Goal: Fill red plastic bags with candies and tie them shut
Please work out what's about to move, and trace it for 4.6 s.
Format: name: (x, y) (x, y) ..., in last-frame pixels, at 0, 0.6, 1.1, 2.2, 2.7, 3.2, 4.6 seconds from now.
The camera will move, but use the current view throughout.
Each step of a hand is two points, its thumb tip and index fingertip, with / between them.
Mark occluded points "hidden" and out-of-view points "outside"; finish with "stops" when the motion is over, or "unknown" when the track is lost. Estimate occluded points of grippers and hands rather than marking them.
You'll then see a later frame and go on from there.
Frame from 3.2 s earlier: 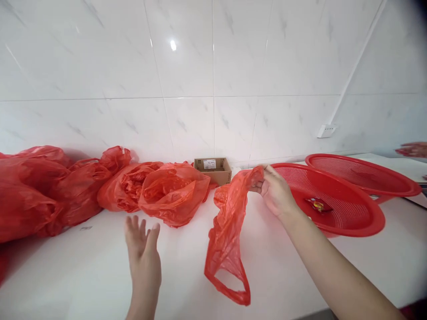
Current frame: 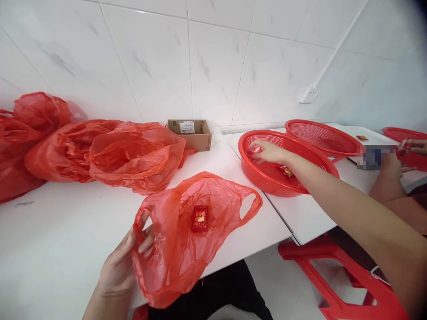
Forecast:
red plastic bag for candies: (190, 231) (185, 227) (186, 227) (180, 229) (179, 229) (180, 229) (171, 231)
red candy packet with lettering: (256, 150) (194, 230) stops
dark red and yellow candy packet: (286, 171) (286, 171) (286, 171) (286, 171) (278, 170) (270, 170) (176, 225)
left hand: (134, 233)/(147, 217) (130, 233)/(142, 210) (126, 237)/(141, 216) (120, 240)/(137, 210) (124, 240)/(137, 211) (128, 238)/(138, 210) (111, 243)/(124, 230)
right hand: (252, 151)/(248, 148) (209, 176)/(203, 175) (261, 172)/(268, 179) (243, 153)/(244, 147) unknown

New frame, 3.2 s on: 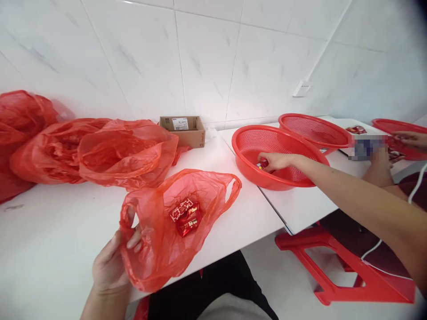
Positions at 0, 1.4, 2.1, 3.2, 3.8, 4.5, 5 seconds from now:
red plastic bag for candies: (173, 225) (165, 228) (170, 225) (139, 203) (151, 167) (146, 184) (147, 190)
red plastic colander basket: (280, 157) (270, 161) (275, 153) stops
dark red and yellow candy packet: (263, 164) (170, 222) (170, 222) hidden hidden hidden hidden
left hand: (119, 236)/(131, 208) (103, 242)/(116, 229) (108, 243)/(119, 216) outside (75, 117)/(98, 108) (139, 125)/(153, 145) (157, 166)/(168, 171)
right hand: (261, 171)/(261, 163) (252, 204)/(236, 189) (259, 169)/(264, 169) (225, 104)/(229, 101) (185, 87)/(188, 90) (170, 141)/(163, 134) (163, 136)/(148, 132)

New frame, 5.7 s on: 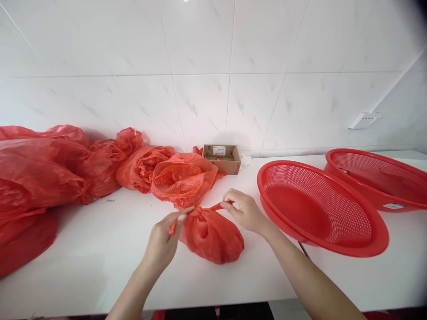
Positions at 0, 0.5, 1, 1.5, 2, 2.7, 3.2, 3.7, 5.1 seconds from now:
red plastic bag for candies: (212, 236) (209, 234) (214, 233) (209, 230) (206, 231) (217, 230) (136, 251) (112, 207) (112, 205)
red plastic colander basket: (378, 180) (378, 180) (378, 180) (378, 180) (378, 180) (378, 180) (378, 180) (378, 180) (386, 174)
left hand: (184, 216)/(193, 211) (193, 216)/(198, 223) (194, 217)/(194, 226) (180, 222)/(181, 227) (164, 237)/(163, 249) (207, 226)/(209, 216) (129, 239)/(135, 238) (104, 194)/(102, 191) unknown
right hand: (224, 202)/(229, 209) (218, 211)/(217, 213) (225, 205)/(225, 209) (235, 200)/(236, 206) (237, 198)/(238, 200) (237, 198)/(240, 199) (230, 205)/(230, 204) (230, 203)/(231, 206) (378, 186)/(379, 189)

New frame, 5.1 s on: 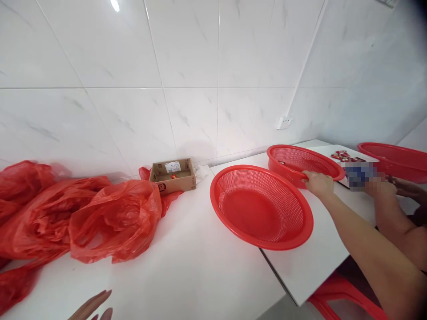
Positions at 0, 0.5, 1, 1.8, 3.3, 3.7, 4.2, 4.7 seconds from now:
red plastic colander basket: (304, 165) (240, 169) (189, 316) (252, 213) stops
crumpled red plastic bag: hidden hidden hidden hidden hidden (156, 284) outside outside
right hand: (302, 176)/(302, 178) (283, 192)/(277, 188) outside (153, 240)/(150, 231) unknown

